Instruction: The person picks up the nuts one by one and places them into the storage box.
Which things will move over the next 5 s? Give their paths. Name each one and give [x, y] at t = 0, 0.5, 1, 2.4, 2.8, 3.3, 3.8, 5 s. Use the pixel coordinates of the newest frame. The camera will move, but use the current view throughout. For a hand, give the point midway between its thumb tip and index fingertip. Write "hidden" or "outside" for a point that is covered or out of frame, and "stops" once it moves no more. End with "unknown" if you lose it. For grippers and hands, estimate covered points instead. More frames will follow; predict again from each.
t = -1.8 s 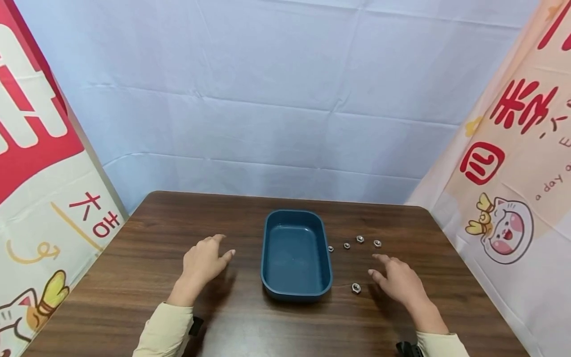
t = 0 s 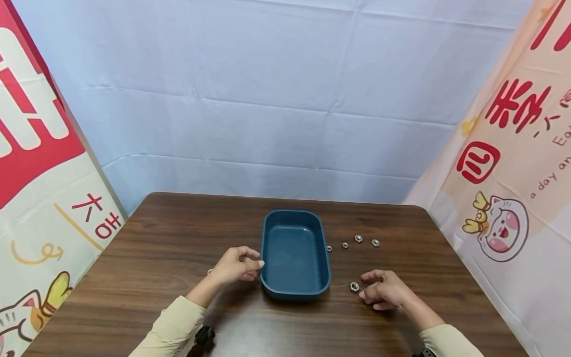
large silver hex nut: [354, 287] [354, 287] [354, 286] [348, 276] [344, 269] [343, 255] [337, 245] [306, 232]
right hand: [366, 286] [362, 287] [359, 288] [355, 276] [350, 270] [350, 257] [344, 248] [313, 233]

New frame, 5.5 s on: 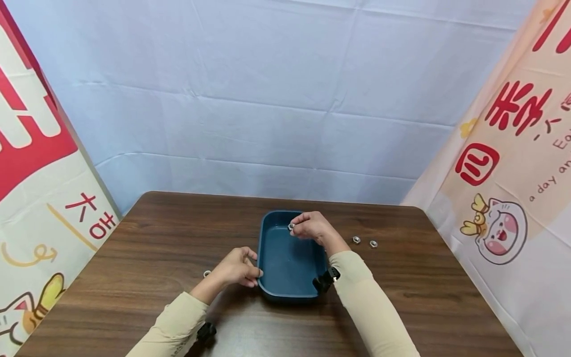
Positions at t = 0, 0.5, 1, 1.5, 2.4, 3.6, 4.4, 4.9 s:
large silver hex nut: [291, 226] [281, 226] [275, 230] [271, 235] stops
right hand: [298, 228] [289, 228] [282, 231] [282, 234] [277, 237] [304, 237] [326, 244] [336, 248]

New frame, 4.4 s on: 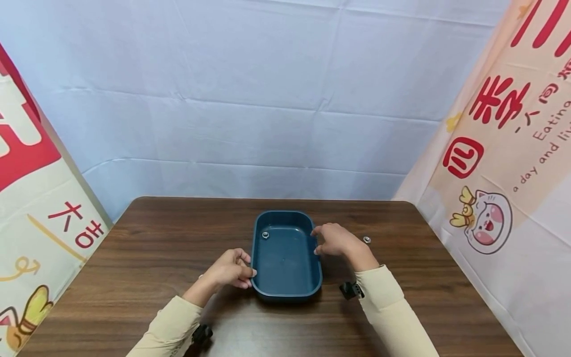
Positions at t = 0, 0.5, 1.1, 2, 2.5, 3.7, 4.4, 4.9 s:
small silver hex nut: [321, 248] [321, 248] [321, 248] [321, 248] [321, 249] [333, 248] [332, 245] [323, 234]
right hand: [320, 242] [330, 246] [332, 249] [330, 248] [328, 249] [340, 248] [338, 245] [330, 234]

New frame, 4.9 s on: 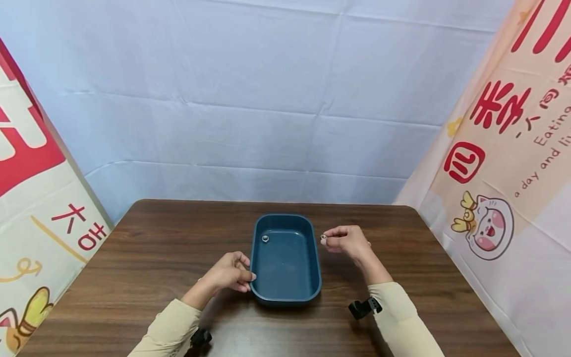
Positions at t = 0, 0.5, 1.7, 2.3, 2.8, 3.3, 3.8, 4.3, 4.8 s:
small silver hex nut: [323, 238] [310, 232] [281, 220] [276, 233] [279, 239] stops
right hand: [330, 237] [316, 233] [288, 220] [284, 234] [286, 239] [288, 239] [280, 236] [278, 240] [291, 239]

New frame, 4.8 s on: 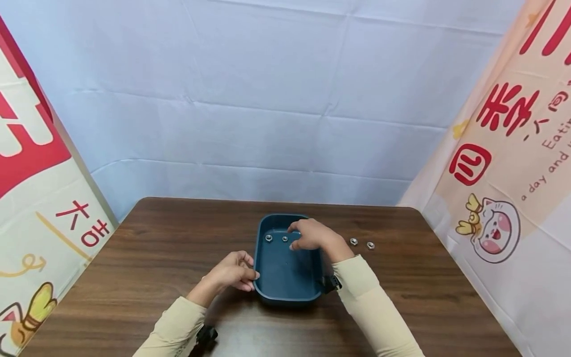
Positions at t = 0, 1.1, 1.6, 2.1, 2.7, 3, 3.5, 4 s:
right hand: [295, 239] [325, 243] [336, 250] [344, 249] [348, 242] [350, 241] [349, 245] [346, 247]

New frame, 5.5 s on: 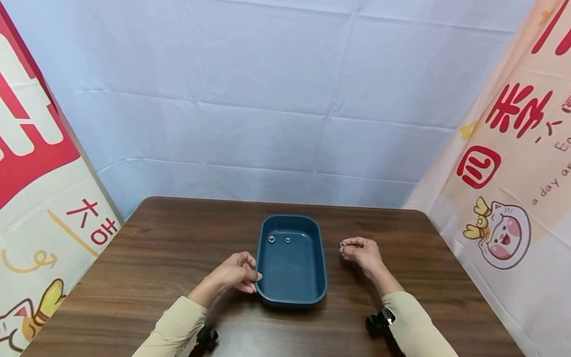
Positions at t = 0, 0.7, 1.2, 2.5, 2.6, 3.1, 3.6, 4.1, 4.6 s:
small silver hex nut: [342, 245] [339, 239] [323, 234] [295, 238] [295, 240] hidden hidden hidden [300, 240]
right hand: [348, 246] [345, 240] [331, 235] [304, 236] [305, 238] [307, 235] [305, 235] [294, 244] [300, 248]

